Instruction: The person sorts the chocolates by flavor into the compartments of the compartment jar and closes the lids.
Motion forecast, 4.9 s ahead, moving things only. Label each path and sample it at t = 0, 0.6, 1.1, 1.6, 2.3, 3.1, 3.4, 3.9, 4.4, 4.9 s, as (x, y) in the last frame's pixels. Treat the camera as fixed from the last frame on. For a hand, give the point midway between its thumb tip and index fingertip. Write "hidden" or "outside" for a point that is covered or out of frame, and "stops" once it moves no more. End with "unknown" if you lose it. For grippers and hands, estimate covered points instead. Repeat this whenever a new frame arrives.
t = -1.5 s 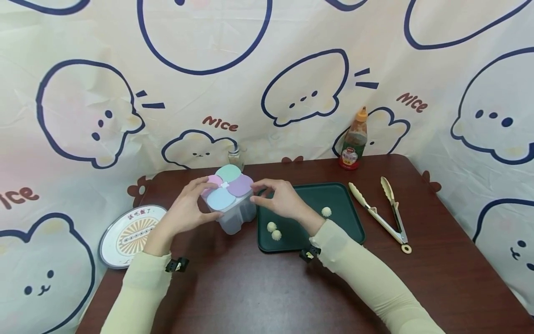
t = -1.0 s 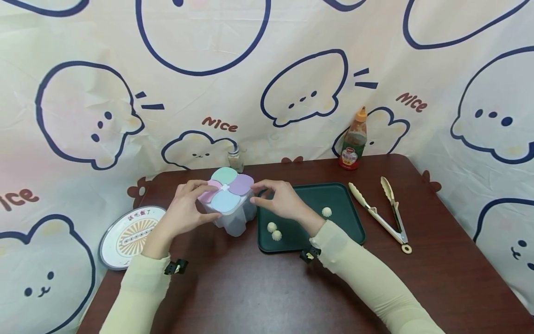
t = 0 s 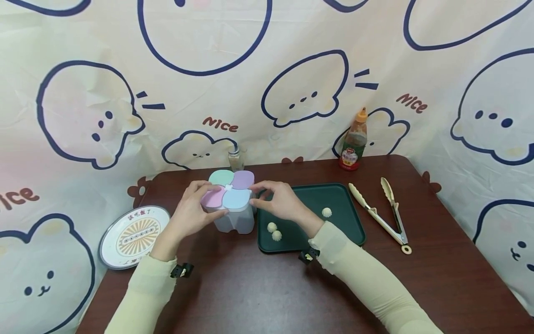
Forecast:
right hand: (245, 197) (243, 199) (242, 199) (242, 198) (242, 198) (242, 198) (242, 198) (243, 196) (251, 192) (260, 189)

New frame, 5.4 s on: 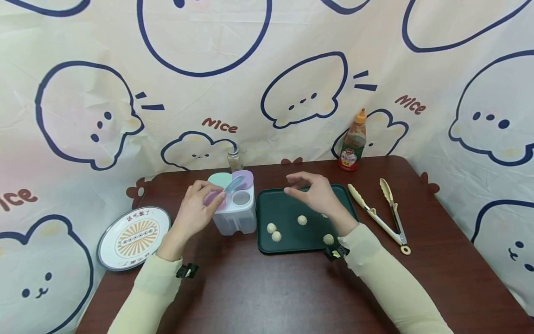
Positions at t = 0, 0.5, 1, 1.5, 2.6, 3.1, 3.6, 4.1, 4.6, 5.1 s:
right hand: (280, 184) (302, 181) (331, 185) (364, 193) (382, 206) (382, 210) (382, 213) (381, 214) (383, 212) (382, 207)

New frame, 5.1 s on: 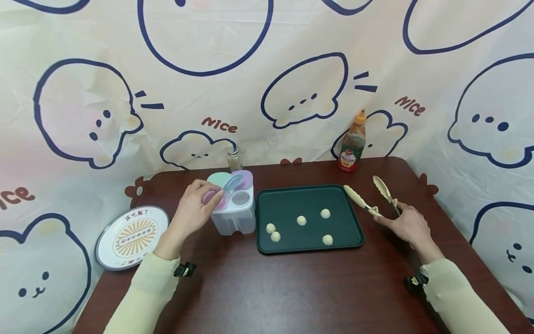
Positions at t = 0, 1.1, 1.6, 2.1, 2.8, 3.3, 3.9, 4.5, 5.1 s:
metal tongs with cream tips: (384, 211) (368, 213) (360, 219) (358, 222) (355, 221) (346, 216) (325, 207) (302, 199) (283, 197)
round white chocolate: (325, 213) (325, 213) (325, 213) (326, 212) (322, 211) (311, 206) (288, 197) (265, 190) (246, 192)
right hand: (381, 208) (366, 216) (359, 223) (358, 225) (356, 224) (346, 220) (326, 211) (304, 204) (285, 202)

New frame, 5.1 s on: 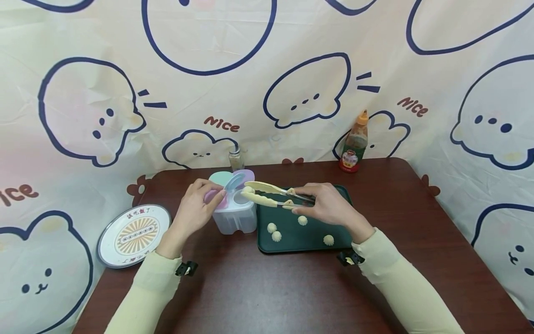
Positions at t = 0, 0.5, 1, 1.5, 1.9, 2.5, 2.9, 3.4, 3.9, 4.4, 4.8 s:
metal tongs with cream tips: (285, 197) (281, 197) (284, 197) (309, 200) (329, 207) (354, 222) (360, 232) (362, 237) (362, 237) (360, 233) (353, 223)
round white chocolate: (248, 191) (244, 192) (246, 224) stops
round white chocolate: (329, 240) (329, 240) (329, 240) (329, 240) (329, 240) (329, 240) (329, 240) (329, 240) (329, 237) (324, 233) (317, 220)
right hand: (287, 201) (283, 201) (286, 201) (311, 205) (331, 211) (355, 225) (362, 236) (365, 241) (365, 240) (361, 236) (355, 227)

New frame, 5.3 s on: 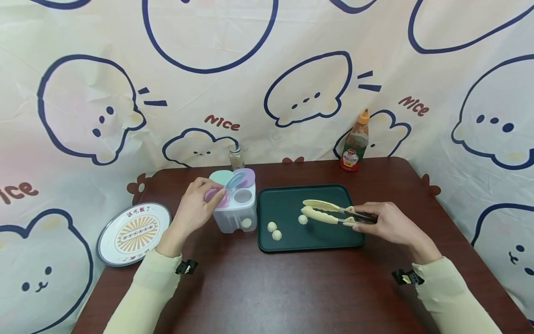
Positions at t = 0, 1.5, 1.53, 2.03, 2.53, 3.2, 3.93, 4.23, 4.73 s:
metal tongs with cream tips: (345, 215) (292, 196) (290, 196) (281, 195) (280, 195) (303, 196) (328, 205) (332, 213) (334, 219)
round white chocolate: (307, 210) (254, 191) (253, 191) (246, 190) (252, 221) stops
right hand: (345, 219) (294, 201) (294, 201) (284, 200) (282, 199) (306, 199) (330, 209) (334, 215) (337, 221)

